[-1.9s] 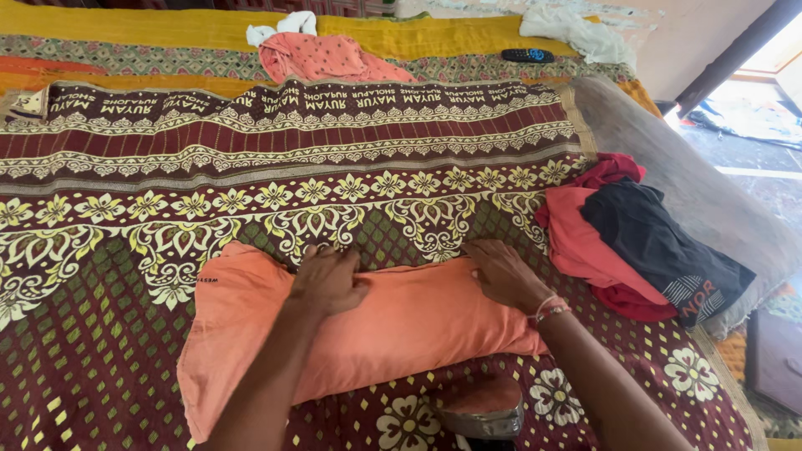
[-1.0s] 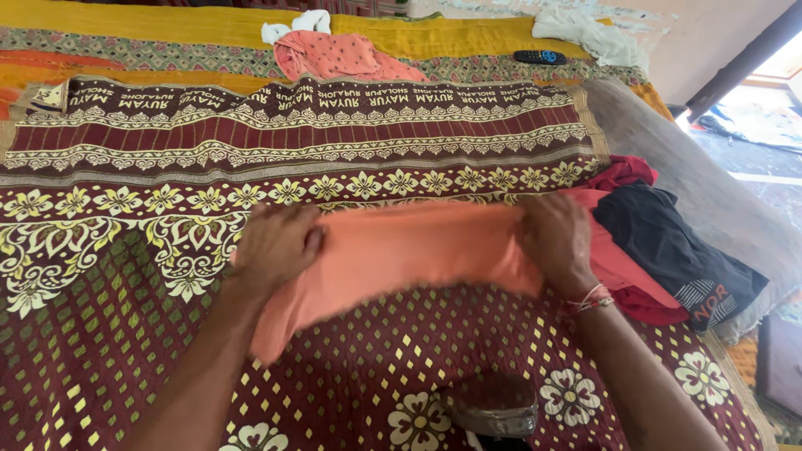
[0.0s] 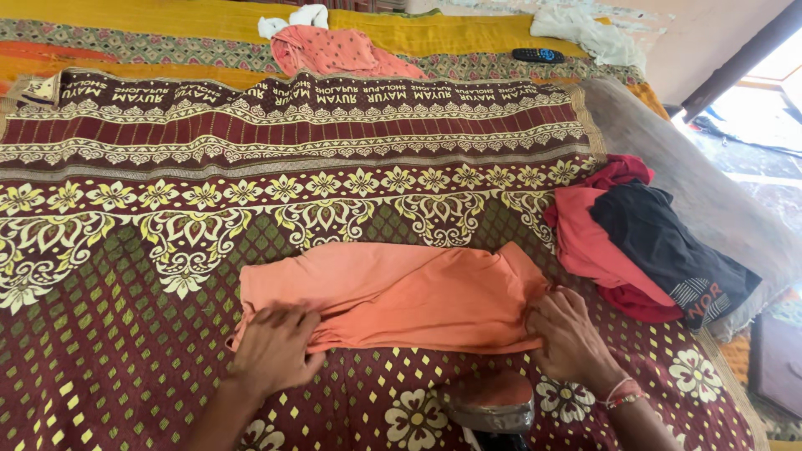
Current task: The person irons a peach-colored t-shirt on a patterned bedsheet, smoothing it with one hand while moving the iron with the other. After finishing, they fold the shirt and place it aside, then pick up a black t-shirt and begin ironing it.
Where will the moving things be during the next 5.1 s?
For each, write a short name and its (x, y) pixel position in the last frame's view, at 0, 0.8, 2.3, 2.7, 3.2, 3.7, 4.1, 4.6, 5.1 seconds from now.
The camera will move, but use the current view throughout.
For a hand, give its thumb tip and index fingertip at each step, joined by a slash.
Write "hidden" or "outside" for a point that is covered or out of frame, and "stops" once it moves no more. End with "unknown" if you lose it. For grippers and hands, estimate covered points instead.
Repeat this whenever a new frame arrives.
plain peach t-shirt: (401, 298) (411, 299) (400, 281) (401, 288) stops
left hand: (320, 352)/(313, 311) (280, 271)/(274, 261) (319, 339)/(305, 328) (311, 364)/(296, 352) (298, 339)/(289, 345) (273, 248)/(263, 260) (274, 250)/(260, 246) (363, 337)/(366, 320) (358, 286)/(355, 280)
right hand: (539, 346)/(530, 326) (562, 276)/(569, 272) (539, 333)/(537, 315) (562, 342)/(560, 329) (547, 333)/(537, 315) (533, 344)/(525, 323) (538, 339)/(525, 323) (501, 245)/(500, 239) (465, 314)/(469, 307)

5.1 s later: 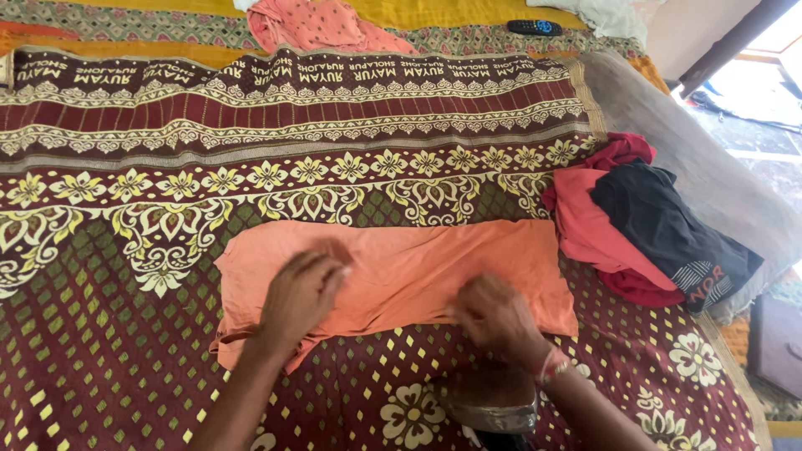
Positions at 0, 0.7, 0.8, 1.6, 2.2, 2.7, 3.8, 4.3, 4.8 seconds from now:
left hand: (346, 279)/(343, 271) (329, 306)/(315, 280) (309, 354)/(291, 328) (298, 365)/(283, 355) (317, 384)/(311, 372) (312, 394)/(317, 372) (269, 242)/(265, 226) (234, 219)/(231, 219) (345, 342)/(333, 315)
right hand: (459, 304)/(464, 296) (505, 334)/(513, 308) (536, 325)/(535, 307) (547, 311)/(537, 297) (544, 312)/(535, 297) (546, 316)/(539, 305) (555, 266)/(554, 259) (528, 220)/(529, 213) (498, 328)/(509, 313)

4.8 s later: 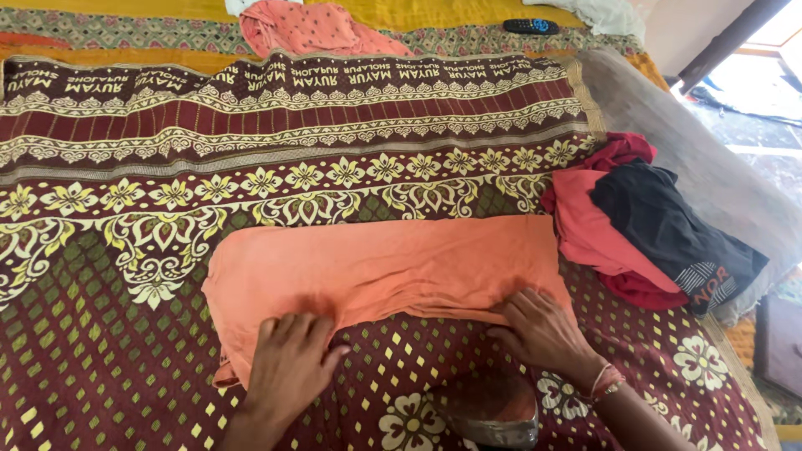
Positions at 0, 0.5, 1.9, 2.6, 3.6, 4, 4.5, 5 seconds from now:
metal iron with black handle: (490, 411) (490, 411) (408, 264) (429, 265) (476, 269) (499, 279) (513, 289) (523, 250)
left hand: (341, 351)/(328, 324) (343, 340)/(342, 328) (362, 282)/(338, 242) (364, 290)/(340, 247) (372, 283)/(338, 242) (375, 281)/(338, 240) (349, 271)/(321, 231) (349, 268)/(318, 229)
right hand: (495, 333)/(507, 318) (546, 337)/(544, 330) (398, 214)/(403, 234) (420, 213)/(429, 240) (476, 215)/(481, 242) (498, 231)/(503, 257) (515, 256)/(514, 253) (525, 205)/(528, 225)

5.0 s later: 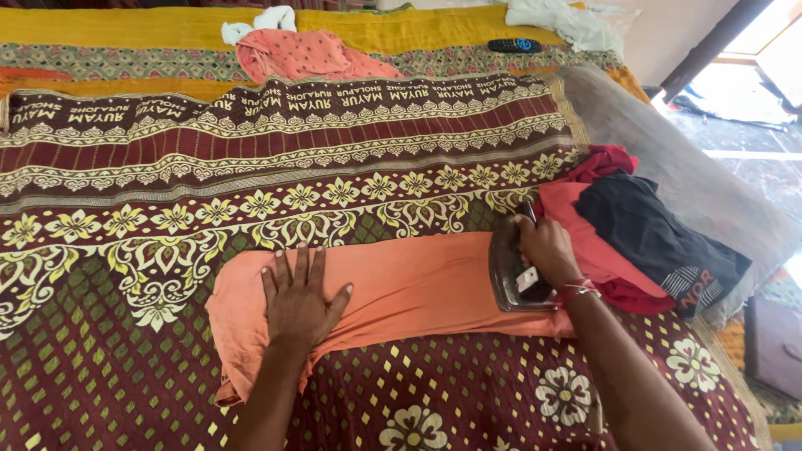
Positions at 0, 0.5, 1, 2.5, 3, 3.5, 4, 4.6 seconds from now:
metal iron with black handle: (520, 263) (541, 293) (538, 289) (529, 338) (541, 338) (554, 325) (451, 294) (405, 298)
left hand: (349, 286)/(317, 249) (348, 287)/(316, 248) (350, 285)/(317, 246) (451, 348)/(442, 328) (486, 341)/(478, 329) (557, 343)/(546, 332) (557, 382)/(560, 353) (360, 319)/(346, 280)
right hand: (520, 218)/(524, 237) (544, 244)/(548, 268) (535, 243)/(537, 270) (554, 307)/(535, 319) (572, 305)/(549, 316) (590, 286)/(559, 298) (464, 237)/(450, 258) (395, 250)/(399, 272)

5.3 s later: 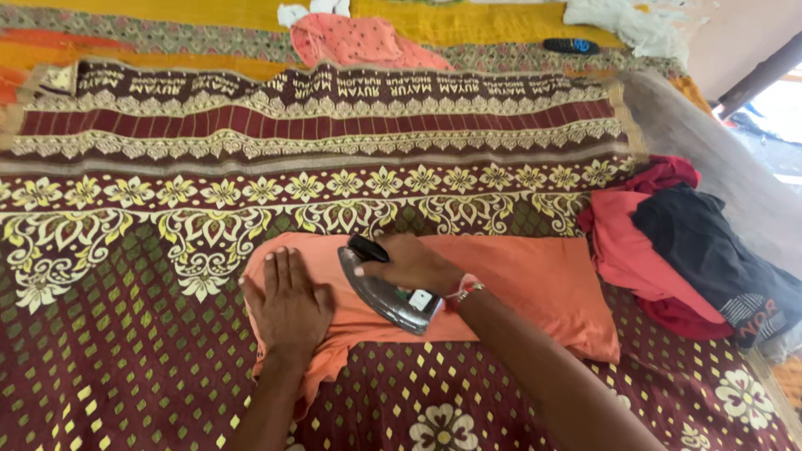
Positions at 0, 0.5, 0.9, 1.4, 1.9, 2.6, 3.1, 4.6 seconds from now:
metal iron with black handle: (388, 287) (402, 288) (352, 264) (329, 268) (346, 286) (332, 333) (315, 379) (395, 287)
left hand: (318, 287)/(289, 254) (318, 296)/(270, 258) (320, 298)/(272, 258) (315, 297)/(266, 255) (278, 283)/(243, 254) (246, 274)/(253, 252) (252, 273)/(257, 250) (337, 328)/(315, 292)
right hand: (362, 266)/(373, 260) (387, 270)/(391, 255) (335, 251)/(340, 237) (316, 252)/(324, 241) (328, 272)/(328, 260) (319, 332)/(322, 315) (295, 383)/(291, 364) (379, 282)/(385, 257)

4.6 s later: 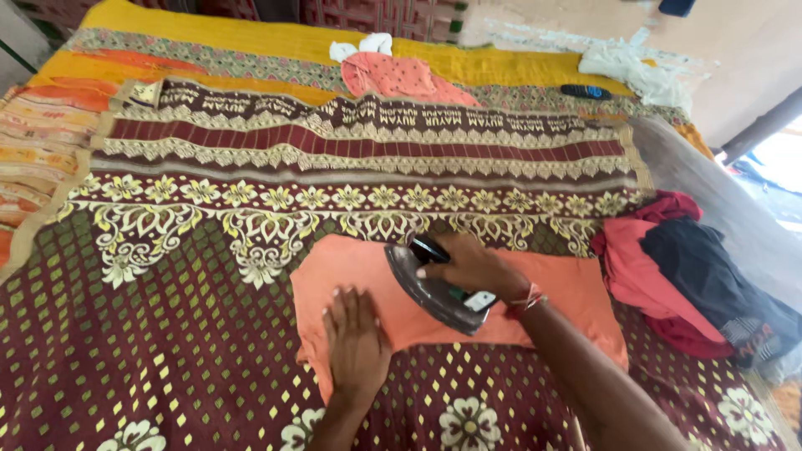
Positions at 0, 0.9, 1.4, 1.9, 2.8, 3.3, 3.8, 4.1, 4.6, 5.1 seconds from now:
metal iron with black handle: (436, 286) (507, 334) (473, 315) (478, 285) (533, 306) (568, 297) (458, 292) (481, 289) (488, 289) (560, 302)
left hand: (380, 321)/(362, 288) (387, 333)/(357, 299) (402, 312)/(386, 274) (408, 319)/(393, 278) (395, 279)/(381, 257) (360, 238)/(356, 231) (370, 243)/(367, 242) (364, 241)/(353, 236) (446, 278)/(431, 252) (460, 284)/(426, 249)
right hand: (423, 280)/(427, 258) (495, 330)/(492, 312) (462, 299)/(460, 283) (471, 257)/(483, 248) (525, 276)/(543, 269) (564, 266)/(583, 265) (452, 267)/(469, 256) (476, 262)/(493, 253) (479, 264)/(496, 255) (555, 271)/(575, 268)

